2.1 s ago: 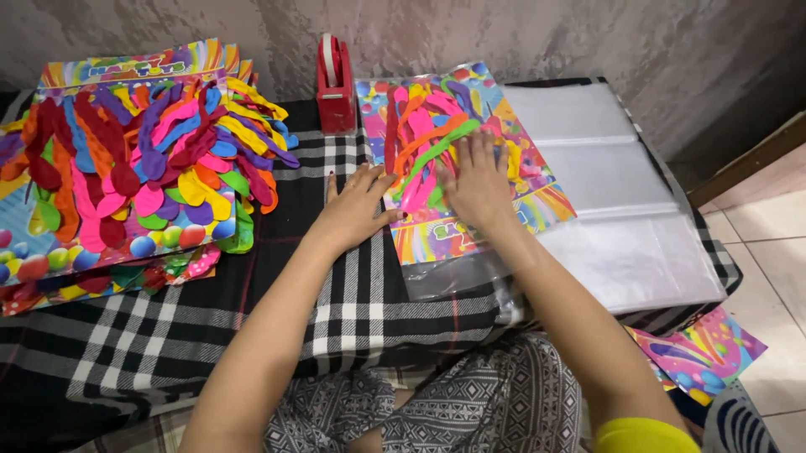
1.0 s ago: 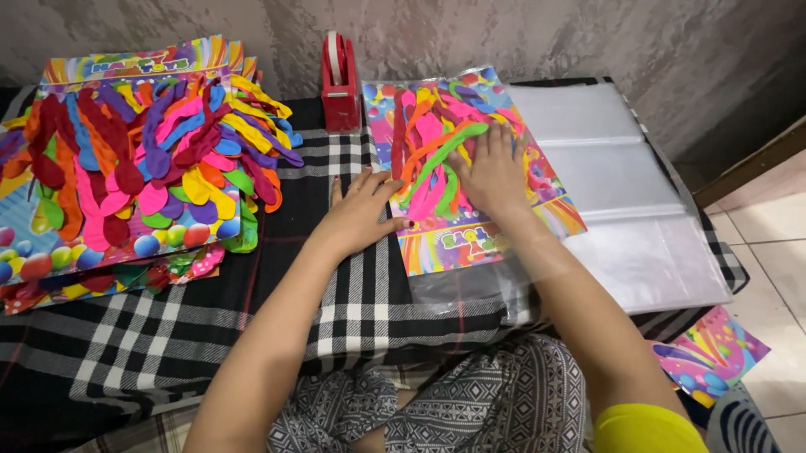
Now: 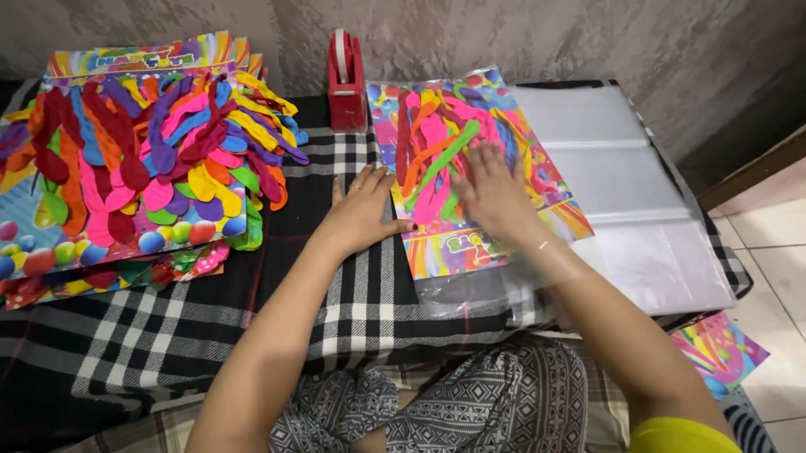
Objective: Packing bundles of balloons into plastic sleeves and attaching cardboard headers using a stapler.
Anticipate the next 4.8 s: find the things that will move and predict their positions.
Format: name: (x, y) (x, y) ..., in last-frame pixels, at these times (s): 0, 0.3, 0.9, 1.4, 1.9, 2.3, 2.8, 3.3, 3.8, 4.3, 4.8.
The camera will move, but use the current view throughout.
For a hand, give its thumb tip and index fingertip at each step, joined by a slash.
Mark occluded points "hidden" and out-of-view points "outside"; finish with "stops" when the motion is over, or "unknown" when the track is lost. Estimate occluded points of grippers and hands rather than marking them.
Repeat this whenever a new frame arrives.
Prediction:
balloon card in clear plastic sleeve: (470, 177) (471, 178) (469, 183) (470, 183) (463, 171) (462, 166) (453, 165) (456, 179) (452, 174) (449, 170) (444, 174)
left hand: (413, 224)/(391, 179) (414, 221)/(391, 180) (410, 225)/(405, 171) (509, 311)/(517, 269) (447, 248)/(438, 207) (450, 178)/(449, 149) (432, 170)/(426, 148) (432, 192)/(425, 157) (434, 160)/(433, 148) (446, 144)/(434, 112) (426, 142)/(409, 118)
right hand: (452, 174)/(471, 148) (423, 183)/(430, 152) (431, 208)/(449, 169) (504, 216)/(492, 182) (482, 228)/(488, 194) (464, 212)/(480, 168) (462, 168)/(470, 141) (466, 173)/(483, 144) (456, 172)/(456, 144) (454, 168)/(459, 147) (450, 164)/(464, 133)

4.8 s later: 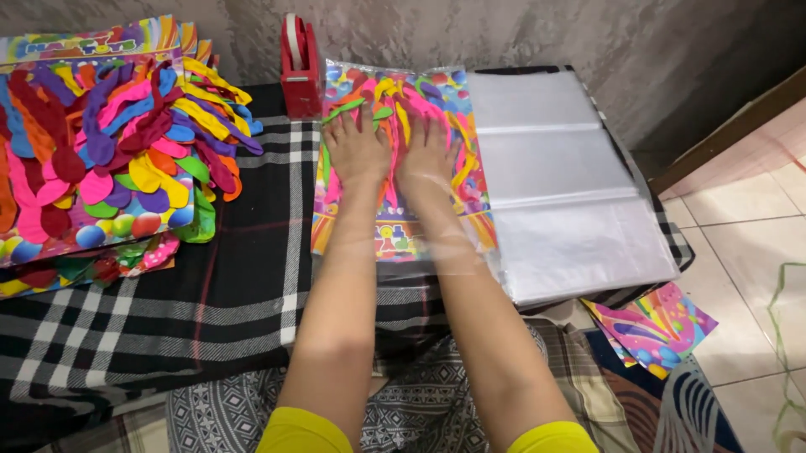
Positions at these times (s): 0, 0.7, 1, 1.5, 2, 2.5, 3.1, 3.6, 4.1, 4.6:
left hand: (382, 129)/(364, 105) (384, 132)/(367, 111) (392, 143)/(382, 120) (385, 132)/(355, 105) (385, 129)/(357, 110) (390, 128)/(363, 107) (401, 189)/(394, 156) (407, 308)/(410, 293) (347, 217)/(356, 200) (370, 181)/(357, 158)
right hand: (406, 151)/(419, 119) (409, 122)/(429, 109) (409, 125)/(423, 110) (412, 127)/(425, 109) (408, 137)/(424, 113) (401, 184)/(415, 158) (417, 175)/(426, 147) (407, 199)/(412, 166) (402, 291)/(391, 248) (426, 201)/(420, 178)

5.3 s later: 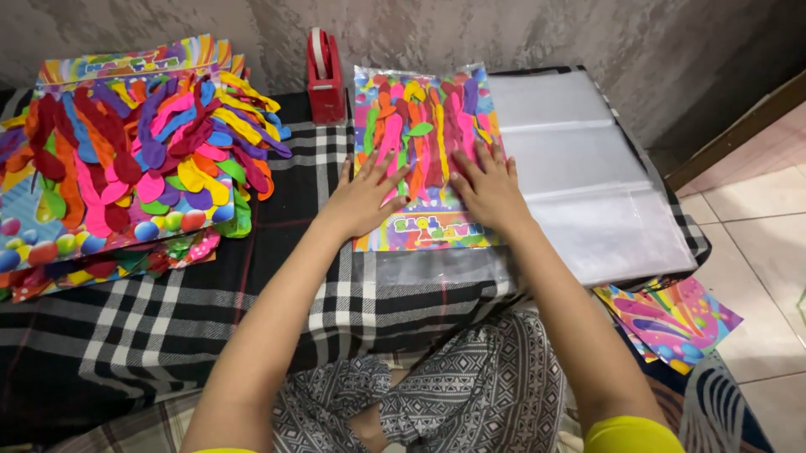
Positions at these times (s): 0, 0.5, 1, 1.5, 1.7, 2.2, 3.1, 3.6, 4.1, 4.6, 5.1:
balloon card in clear plastic sleeve: (428, 159) (432, 159) (432, 156) (452, 115) (466, 123) (488, 132) (473, 148) (435, 168) (416, 155) (384, 100) (375, 46)
left hand: (406, 198)/(405, 168) (349, 202)/(378, 184) (355, 198)/(366, 192) (431, 161)/(428, 157) (478, 184)/(473, 181) (408, 154)/(415, 137) (373, 200)/(384, 171) (395, 236)/(386, 233) (332, 137)/(333, 131) (292, 105)/(301, 97) (263, 55)/(259, 24)
right hand: (452, 175)/(456, 153) (517, 187)/(517, 167) (509, 193)/(520, 147) (594, 207)/(533, 182) (540, 172)/(543, 155) (543, 200)/(576, 176) (553, 160)/(578, 136) (523, 147)/(535, 122) (498, 134)/(516, 102) (473, 125)/(472, 113) (473, 73)/(474, 56)

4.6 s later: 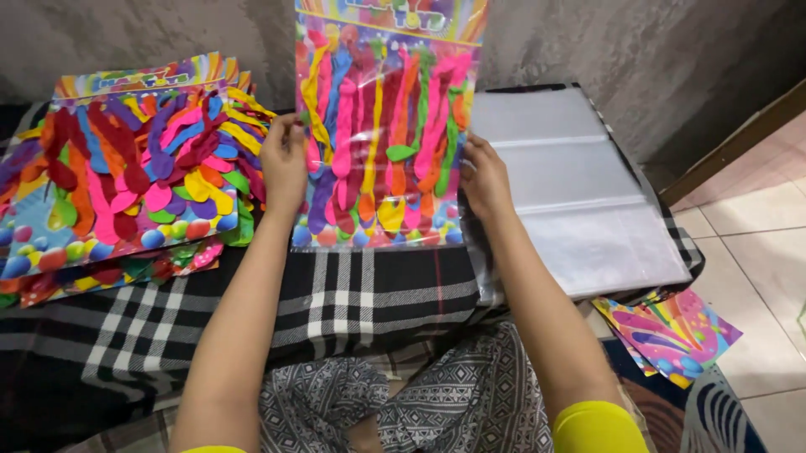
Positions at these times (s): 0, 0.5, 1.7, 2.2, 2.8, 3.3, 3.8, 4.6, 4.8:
balloon card in clear plastic sleeve: (383, 120) (374, 71) (337, 55) (337, 63) (333, 65) (336, 79) (335, 70) (328, 70) (333, 77)
left hand: (297, 126)/(304, 118) (270, 81)/(267, 54) (225, 91)/(228, 71) (236, 88)/(241, 72) (267, 86)/(225, 63) (225, 78)/(232, 61) (226, 84)/(225, 66) (238, 80)/(234, 68) (215, 79)/(212, 64)
right hand: (468, 142)/(467, 131) (467, 95)/(467, 78) (449, 64)/(434, 48) (442, 68)/(429, 54) (442, 70)/(436, 57) (445, 68)/(433, 56) (449, 70)/(439, 48) (419, 72)/(410, 59) (442, 70)/(436, 59)

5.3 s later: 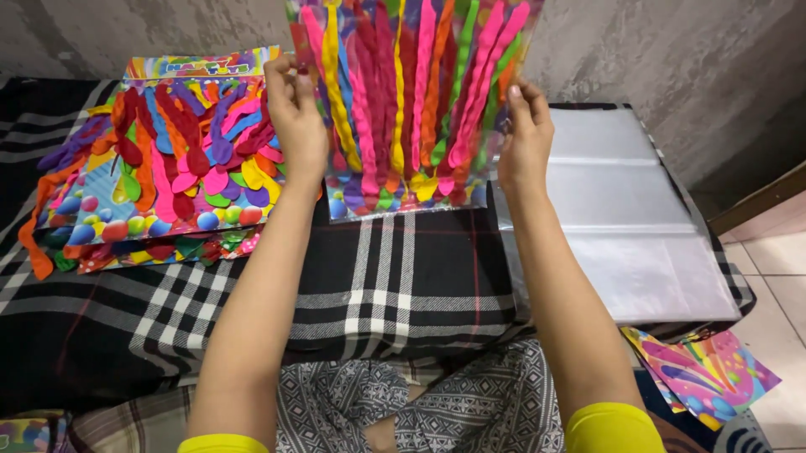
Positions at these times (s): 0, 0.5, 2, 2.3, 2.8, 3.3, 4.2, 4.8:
balloon card in clear plastic sleeve: (411, 86) (414, 61) (411, 73) (401, 60) (399, 50) (399, 46) (407, 44) (463, 42)
left hand: (305, 76)/(302, 62) (313, 84)/(315, 68) (311, 98)/(311, 74) (308, 88)/(292, 53) (321, 107)/(305, 83) (317, 113)/(315, 101) (313, 109)/(321, 100) (371, 61)/(375, 55)
right hand: (516, 94)/(513, 81) (521, 91)/(515, 80) (506, 95)/(497, 83) (502, 88)/(497, 75) (483, 100)/(489, 84) (477, 107)/(485, 85) (483, 113)/(487, 103) (561, 78)/(565, 72)

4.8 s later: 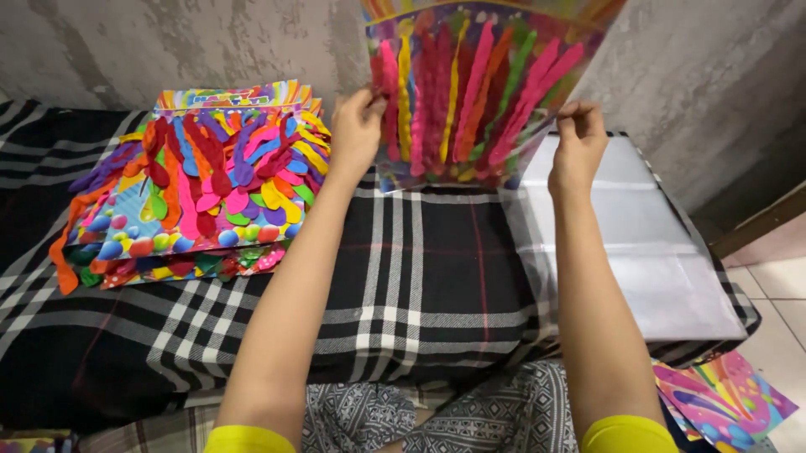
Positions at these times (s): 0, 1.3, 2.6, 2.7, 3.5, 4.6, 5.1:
balloon card in clear plastic sleeve: (469, 82) (474, 222) (474, 223) (474, 223) (476, 216) (470, 187) (470, 180)
left hand: (385, 99)/(388, 94) (394, 216)/(421, 212) (372, 275)/(393, 262) (380, 285)/(397, 269) (370, 283)/(395, 272) (400, 222)/(397, 220) (406, 212)/(405, 208)
right hand: (560, 113)/(564, 108) (552, 238)/(535, 226) (551, 346)/(511, 305) (541, 354)/(508, 302) (533, 294)/(536, 289) (526, 230)/(524, 225) (528, 223)/(526, 216)

